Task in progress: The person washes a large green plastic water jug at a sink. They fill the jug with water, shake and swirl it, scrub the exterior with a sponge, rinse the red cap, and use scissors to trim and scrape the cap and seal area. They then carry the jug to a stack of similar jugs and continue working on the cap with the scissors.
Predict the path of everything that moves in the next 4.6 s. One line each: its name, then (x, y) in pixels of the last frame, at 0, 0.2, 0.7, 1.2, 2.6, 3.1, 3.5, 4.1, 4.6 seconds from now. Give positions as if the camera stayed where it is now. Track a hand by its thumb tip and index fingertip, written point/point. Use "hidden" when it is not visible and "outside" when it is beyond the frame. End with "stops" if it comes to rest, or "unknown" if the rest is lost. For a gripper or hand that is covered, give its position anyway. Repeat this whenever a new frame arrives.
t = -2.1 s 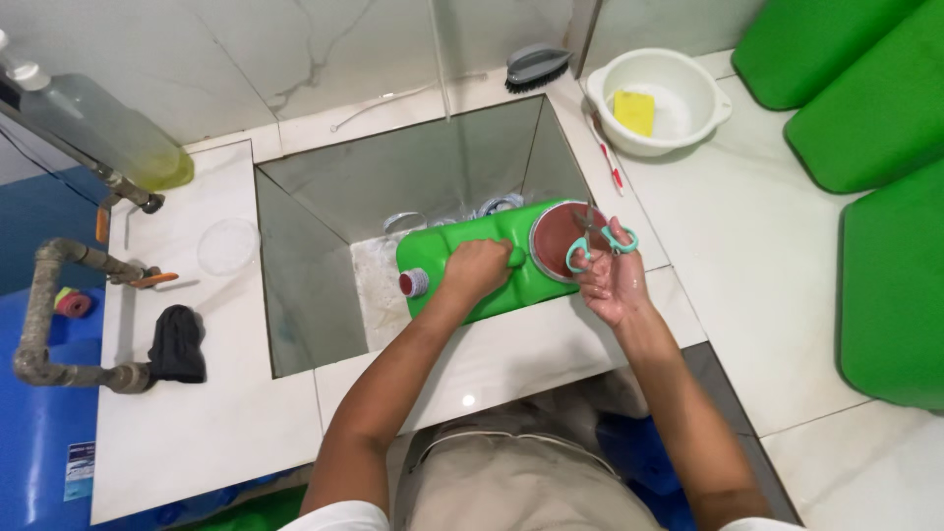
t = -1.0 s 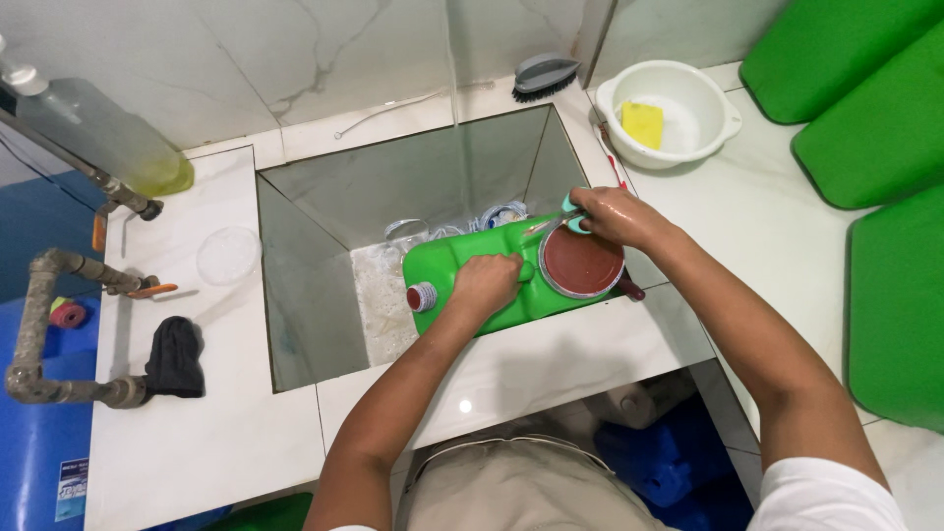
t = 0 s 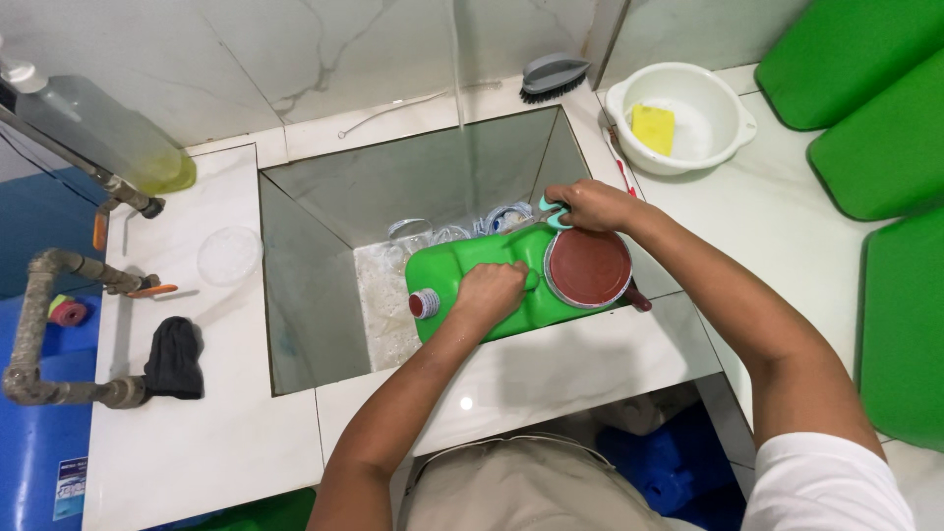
green plastic jug: (513, 283) (513, 286) (445, 265) (424, 242) (434, 248) (421, 248) (445, 269) (488, 246) (490, 257)
teal-handled scissors: (543, 215) (507, 222) (581, 51) (486, 163) (494, 232) (554, 212) (671, 267) stops
yellow sponge: (652, 128) (652, 128) (652, 128) (652, 128) (652, 128) (652, 128) (652, 128) (623, 120) (551, 152)
large red cap: (588, 267) (589, 274) (483, 205) (339, 176) (359, 185) (334, 200) (441, 191) (528, 179) (555, 188)
long white-blue plastic seal strip: (547, 271) (551, 277) (535, 172) (485, 196) hidden hidden hidden hidden hidden
small white-blue plastic spout seal: (428, 302) (432, 304) (342, 286) (438, 268) (482, 260) hidden hidden hidden hidden
left hand: (516, 289)/(514, 278) (516, 286)/(515, 282) (428, 250)/(417, 236) (401, 203)/(401, 206) (430, 198)/(429, 200) (400, 202)/(403, 208) (419, 270)/(421, 265) (491, 239)/(478, 223) (503, 244)/(481, 239)
right hand: (564, 221)/(555, 204) (528, 227)/(518, 211) (600, 68)/(606, 54) (488, 170)/(496, 176) (496, 243)/(501, 230) (559, 222)/(581, 216) (686, 249)/(688, 253) (615, 128)/(612, 107) (497, 186)/(506, 188)

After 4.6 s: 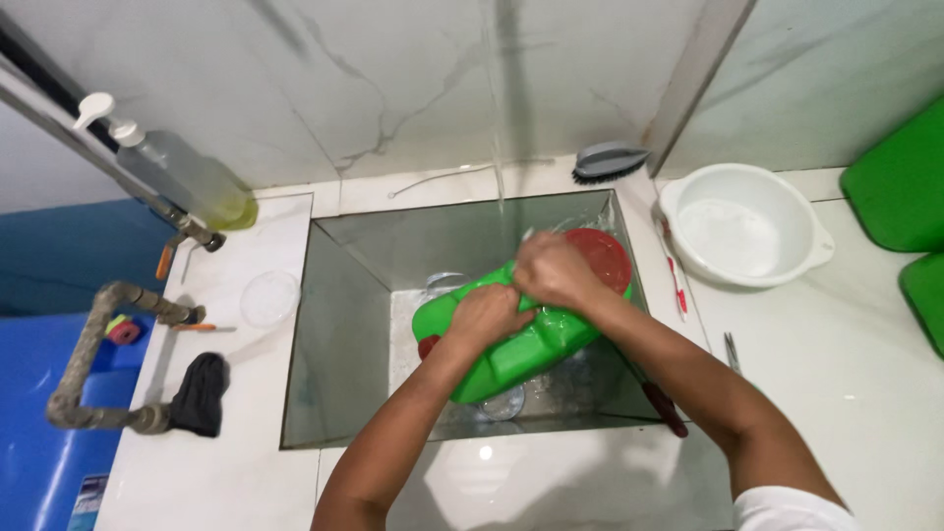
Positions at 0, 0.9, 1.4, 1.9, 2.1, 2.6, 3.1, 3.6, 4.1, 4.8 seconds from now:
green plastic jug: (516, 327) (468, 300) (452, 300) (469, 296) (476, 298) (458, 301) (444, 316) (438, 319) (444, 316) (444, 325)
yellow sponge: (586, 230) (426, 278) (435, 314) (441, 319) (435, 280) (459, 338) (451, 249) (485, 305) (468, 256) (526, 313)
large red cap: (597, 261) (426, 223) (407, 228) (433, 223) (435, 217) (410, 231) (377, 257) (363, 265) (372, 262) (372, 270)
left hand: (532, 316)/(509, 306) (421, 271)/(404, 289) (406, 263)/(425, 278) (443, 258)/(470, 261) (440, 249)/(463, 259) (428, 262)/(430, 286) (390, 308)/(375, 315) (381, 309)/(359, 318) (387, 308)/(370, 317) (382, 310)/(360, 320)
right hand: (532, 253)/(542, 255) (449, 329)/(437, 304) (458, 324)/(447, 312) (457, 322)/(449, 315) (454, 283)/(451, 279) (482, 356)/(471, 342) (465, 272)/(460, 264) (480, 313)/(481, 296) (470, 280)/(471, 275) (520, 319)/(525, 317)

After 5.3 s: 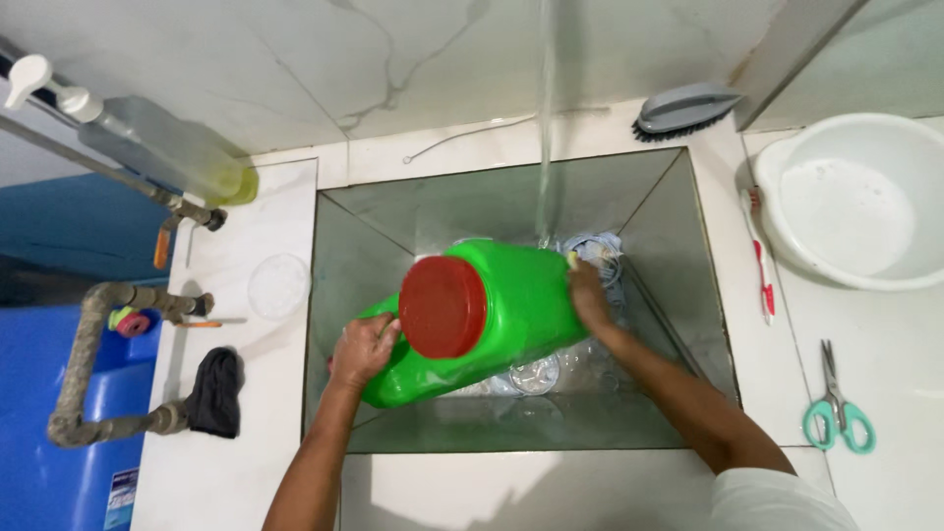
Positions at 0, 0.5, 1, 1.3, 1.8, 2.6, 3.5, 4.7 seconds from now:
green plastic jug: (479, 317) (482, 319) (483, 314) (464, 316) (487, 317) (463, 322) (466, 309) (539, 298)
yellow sponge: (572, 261) (542, 258) (508, 254) (482, 229) (483, 240) (483, 258) (533, 304) hidden
large red cap: (443, 307) (472, 324) (467, 361) (401, 384) (413, 381) (385, 393) (399, 373) (462, 264)
left hand: (398, 319)/(389, 322) (420, 321)/(403, 325) (427, 283)/(413, 263) (403, 284)/(378, 261) (459, 278)/(436, 254) (394, 275)/(377, 275) (407, 255)/(393, 255) (601, 215)/(584, 198)
right hand: (571, 262)/(578, 248) (571, 258)/(572, 276) (518, 258)/(501, 258) (472, 244)/(481, 220) (456, 222)/(456, 216) (475, 291)/(481, 266) (516, 315)/(541, 294) (549, 256)/(546, 242)

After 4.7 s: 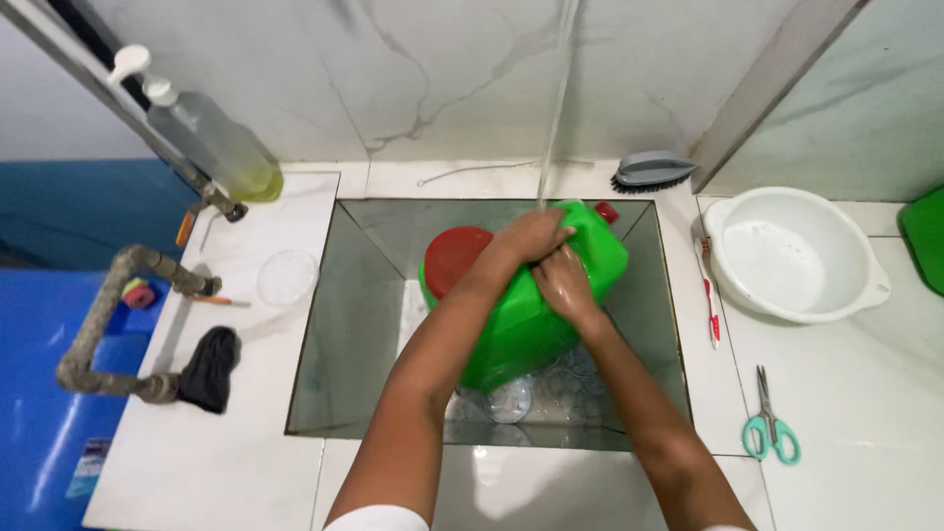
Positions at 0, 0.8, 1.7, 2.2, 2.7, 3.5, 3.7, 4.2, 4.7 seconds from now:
green plastic jug: (524, 298) (495, 312) (473, 324) (479, 317) (497, 309) (540, 299) (541, 297) (522, 313) (519, 319)
yellow sponge: hidden (547, 274) (477, 273) (755, 271) stops
large red cap: (457, 261) (411, 248) (429, 235) (465, 230) (538, 242) (599, 250) (593, 249) (581, 253) (569, 259)
left hand: (583, 227)/(569, 215) (491, 277)/(483, 272) (435, 305)/(428, 270) (438, 295)/(435, 261) (490, 275)/(481, 255) (563, 245)/(570, 224) (564, 244)/(567, 219) (544, 265)/(523, 244) (537, 303)/(527, 283)
right hand: (535, 264)/(533, 251) (535, 281)/(533, 284) (493, 269)/(486, 258) (583, 197)/(573, 191) (539, 179)/(531, 191) (547, 181)/(537, 197) (547, 184)/(538, 195) (546, 185)/(549, 198) (518, 231)/(562, 192)

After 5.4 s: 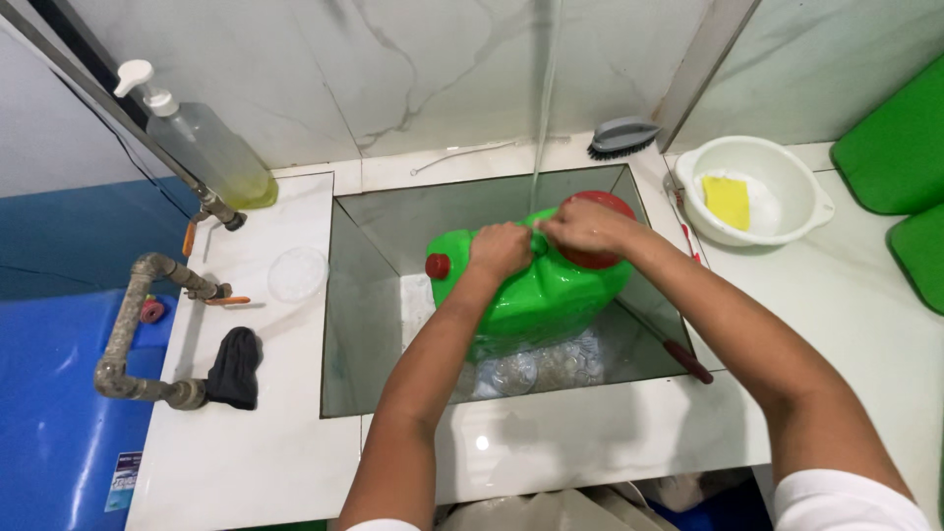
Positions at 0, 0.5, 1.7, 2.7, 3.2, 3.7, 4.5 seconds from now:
green plastic jug: (528, 280) (528, 282) (539, 295) (506, 279) (503, 277) (486, 285) (497, 278)
large red cap: (596, 229) (585, 222) (507, 187) (610, 248) (762, 324) stops
left hand: (527, 249)/(524, 242) (520, 249)/(516, 241) (557, 301)/(543, 262) (505, 240)/(502, 220) (504, 239)/(492, 217) (459, 256)/(444, 251) (494, 258)/(475, 251)
right hand: (540, 224)/(556, 227) (574, 270)/(548, 209) (543, 141)/(530, 144) (604, 218)/(599, 208) (628, 221)/(619, 208) (527, 163)/(521, 174) (563, 170)/(567, 183)

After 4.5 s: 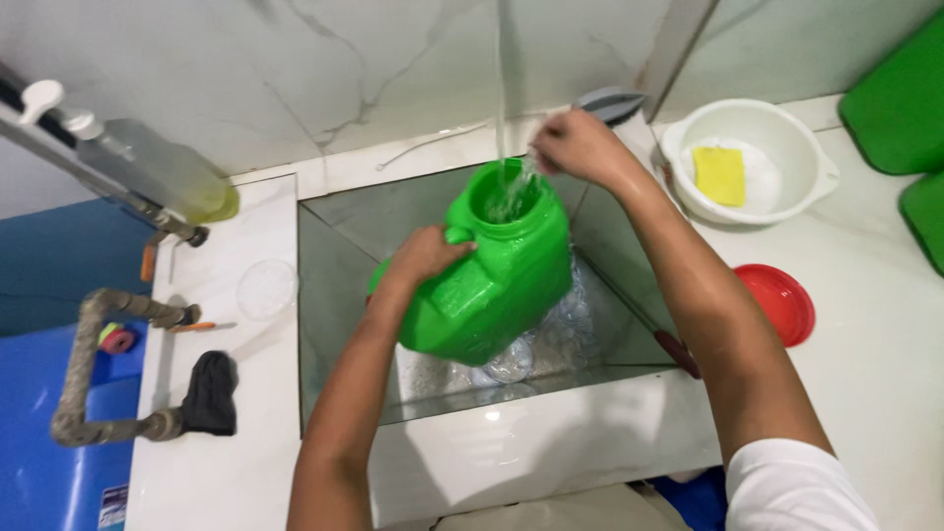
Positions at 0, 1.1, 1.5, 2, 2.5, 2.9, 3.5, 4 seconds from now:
green plastic jug: (479, 268) (497, 264) (494, 264) (493, 262) (488, 264) (494, 267) (508, 264) (476, 283)
red and white toothbrush: hidden (520, 231) (532, 244) (526, 242) (639, 221) (685, 233) stops
left hand: (474, 248)/(454, 240) (494, 229)/(484, 218) (490, 227)/(481, 218) (483, 222)/(475, 217) (470, 228)/(459, 222) (485, 226)/(467, 215) (505, 194)/(488, 208) (380, 286)/(390, 283)
right hand: (540, 146)/(547, 159) (561, 276)/(546, 234) (571, 284)/(549, 239) (559, 278)/(544, 243) (674, 266)/(660, 232) (562, 178)/(577, 181) (506, 193)/(509, 163) (476, 242)/(458, 192)

